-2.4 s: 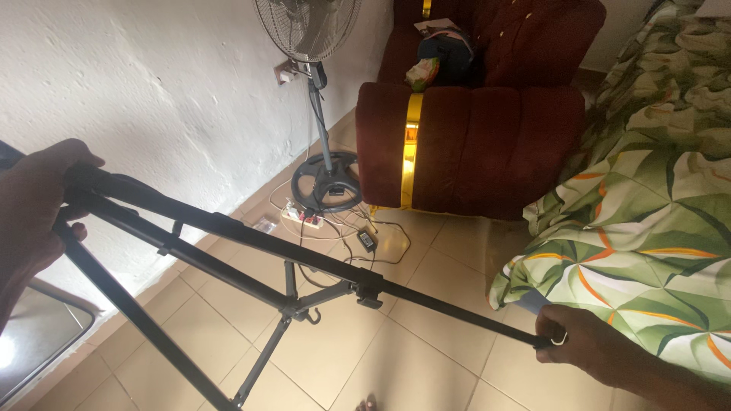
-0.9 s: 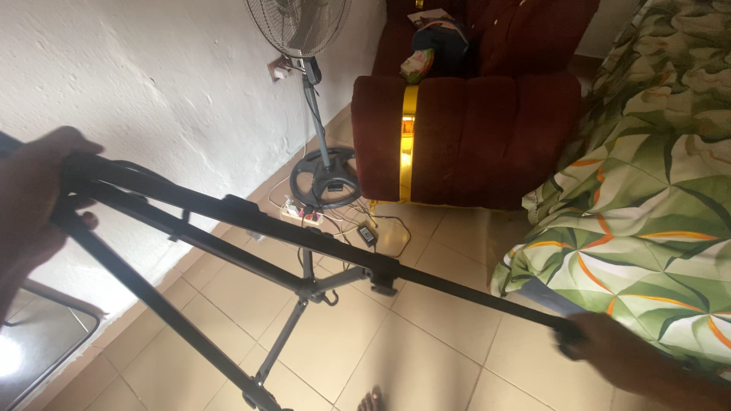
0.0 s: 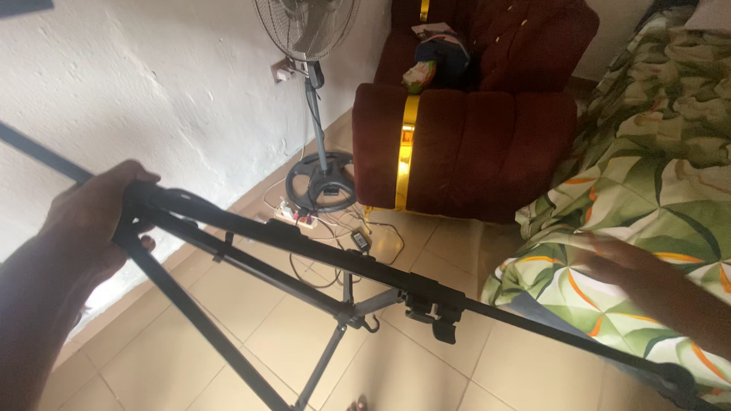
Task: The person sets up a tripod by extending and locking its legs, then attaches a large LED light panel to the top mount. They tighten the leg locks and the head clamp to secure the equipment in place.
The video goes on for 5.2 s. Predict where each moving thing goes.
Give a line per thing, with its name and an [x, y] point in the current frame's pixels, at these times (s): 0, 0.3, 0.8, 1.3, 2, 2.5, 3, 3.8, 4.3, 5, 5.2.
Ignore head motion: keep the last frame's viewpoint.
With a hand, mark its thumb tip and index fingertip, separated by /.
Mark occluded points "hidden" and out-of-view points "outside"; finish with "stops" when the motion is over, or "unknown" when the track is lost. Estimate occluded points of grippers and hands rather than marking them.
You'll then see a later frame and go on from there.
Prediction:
black tripod with phone holder: [146, 200] [151, 198] [170, 185] [168, 192] [179, 183] [181, 175] [179, 174] [233, 183] [325, 192] [341, 194] [366, 208]
left hand: [146, 171]/[148, 188] [141, 173]/[147, 187] [168, 158]/[167, 170] [164, 167]/[161, 182] [178, 156]/[171, 171] [182, 148]/[175, 162] [174, 149]/[159, 164] [240, 162]/[217, 152] [322, 164]/[325, 165] [336, 155]/[338, 156] [359, 175]/[350, 184]
right hand: [479, 311]/[464, 298] [565, 284]/[539, 299] [468, 262]/[449, 278] [441, 363]/[431, 296] [457, 313]/[447, 297] [437, 341]/[445, 285] [434, 314]/[435, 300] [431, 326]/[433, 314] [423, 192]/[413, 180] [335, 275]/[358, 215] [363, 253]/[367, 208]

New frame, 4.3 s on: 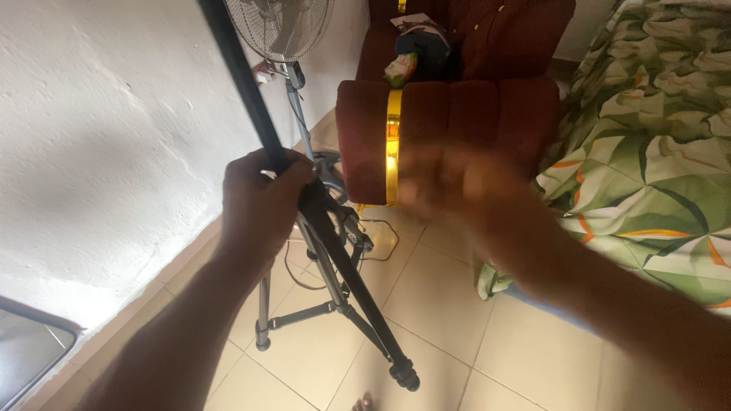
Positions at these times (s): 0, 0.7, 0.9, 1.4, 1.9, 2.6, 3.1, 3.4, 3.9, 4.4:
black tripod with phone holder: [313, 196] [329, 198] [355, 211] [368, 236] [378, 223] [365, 212] [377, 210] [378, 204] [385, 213] [384, 213]
left hand: [307, 169]/[311, 169] [320, 159]/[323, 160] [345, 178]/[338, 186] [329, 248]/[347, 236] [379, 228]/[323, 232] [391, 240]/[387, 233] [395, 238]/[388, 237] [391, 226]/[391, 225] [388, 236]/[390, 237] [397, 240]/[395, 239]
right hand: [411, 191]/[400, 179] [328, 281]/[347, 218] [355, 256]/[356, 210] [390, 248]/[377, 242] [401, 220]/[380, 221] [397, 217]/[375, 217] [399, 206]/[405, 221] [397, 209]/[409, 214] [408, 203]/[402, 230] [408, 209]/[414, 223]

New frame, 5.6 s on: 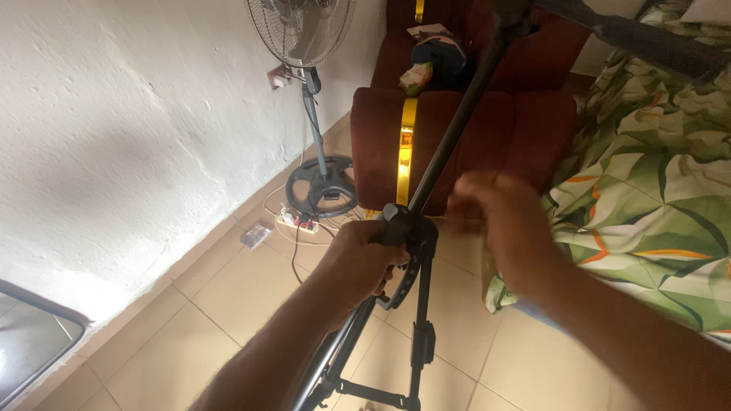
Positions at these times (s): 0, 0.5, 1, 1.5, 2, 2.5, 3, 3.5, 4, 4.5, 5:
black tripod with phone holder: [405, 226] [409, 220] [404, 224] [398, 232] [399, 235] [360, 232] [222, 273] [177, 309] [188, 299] [184, 303] [150, 309]
left hand: [405, 256]/[408, 254] [412, 238]/[407, 242] [391, 235]/[393, 242] [379, 237]/[386, 244] [383, 248]/[388, 249] [342, 255]/[350, 244] [209, 294]/[228, 297] [156, 335]/[192, 329] [184, 325]/[199, 328] [190, 324]/[203, 334] [149, 331]/[168, 335]
right hand: [462, 188]/[459, 187] [443, 216]/[431, 210] [435, 226]/[412, 231] [445, 238]/[447, 243] [444, 193]/[443, 219] [391, 219]/[395, 238] [278, 253]/[293, 287] [193, 249]/[205, 255] [206, 263]/[214, 271] [165, 259]/[161, 261] [215, 271]/[224, 285]

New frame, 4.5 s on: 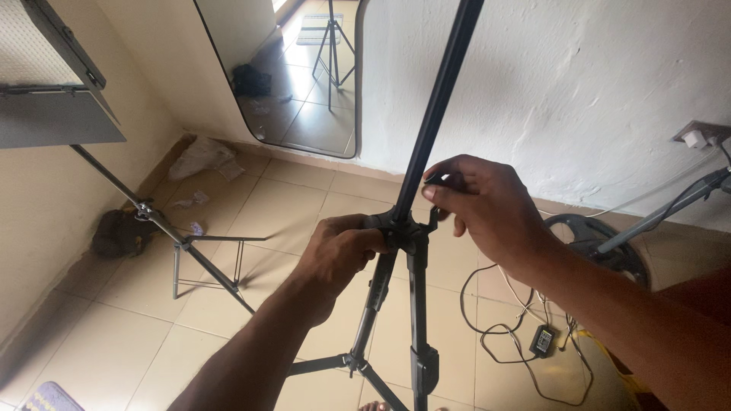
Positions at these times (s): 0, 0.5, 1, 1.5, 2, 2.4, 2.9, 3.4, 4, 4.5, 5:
black tripod with phone holder: [400, 227] [386, 205] [382, 208] [406, 220] [391, 208] [388, 211] [387, 180] [404, 195] [402, 189] [428, 191] [438, 191]
left hand: [387, 241]/[383, 254] [371, 215]/[373, 228] [371, 218]/[370, 227] [389, 234]/[383, 243] [373, 220]/[373, 233] [372, 223]/[373, 236] [369, 192]/[370, 211] [388, 211]/[388, 223] [385, 201]/[384, 214] [408, 198]/[408, 213] [416, 201]/[414, 217]
right hand: [428, 193]/[425, 190] [436, 234]/[427, 245] [428, 238]/[414, 244] [446, 165]/[430, 161] [461, 229]/[443, 224] [460, 217]/[451, 218] [437, 218]/[430, 226] [449, 159]/[442, 156] [449, 241]/[444, 239] [465, 203]/[455, 231] [478, 187]/[469, 194]

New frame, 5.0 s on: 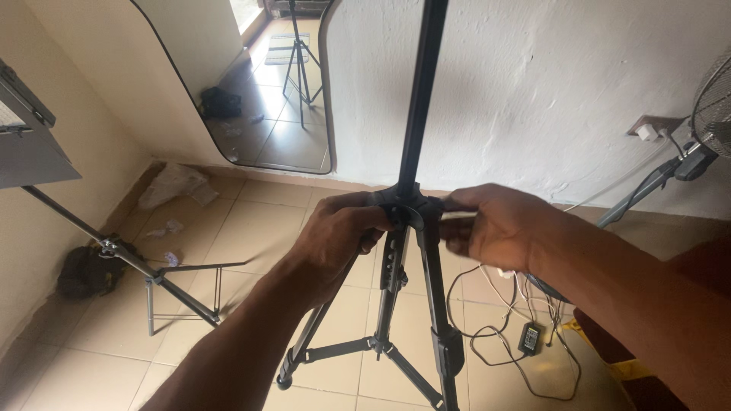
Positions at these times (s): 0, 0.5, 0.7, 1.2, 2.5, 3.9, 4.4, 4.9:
black tripod with phone holder: [408, 204] [408, 212] [407, 209] [422, 208] [476, 219] [504, 234] [494, 234] [479, 226]
left hand: [386, 216]/[385, 232] [390, 225]/[389, 234] [389, 222]/[391, 231] [399, 216]/[399, 233] [453, 227]/[457, 238] [478, 242]/[479, 255] [468, 243]/[473, 256] [457, 236]/[457, 248]
right hand: [446, 198]/[438, 204] [449, 232]/[438, 216] [458, 263]/[445, 262] [464, 225]/[449, 222] [518, 240]/[510, 242] [560, 247]/[543, 254] [537, 248]/[525, 244] [530, 267]/[542, 255]

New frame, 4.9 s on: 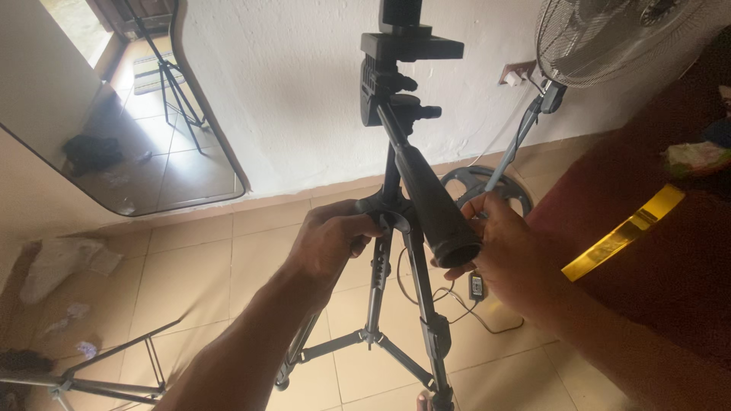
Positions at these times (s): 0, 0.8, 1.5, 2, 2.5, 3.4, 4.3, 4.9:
left hand: [374, 226]/[379, 237] [377, 233]/[379, 242] [379, 232]/[381, 240] [381, 243]/[386, 247] [380, 240]/[386, 244] [380, 232]/[387, 241] [373, 233]/[386, 238] [375, 242]/[389, 242]
right hand: [446, 232]/[453, 216] [451, 160]/[436, 162] [447, 223]/[442, 235] [459, 171]/[447, 187] [461, 192]/[450, 186] [463, 178]/[449, 178] [434, 240]/[436, 237] [436, 227]/[431, 222]

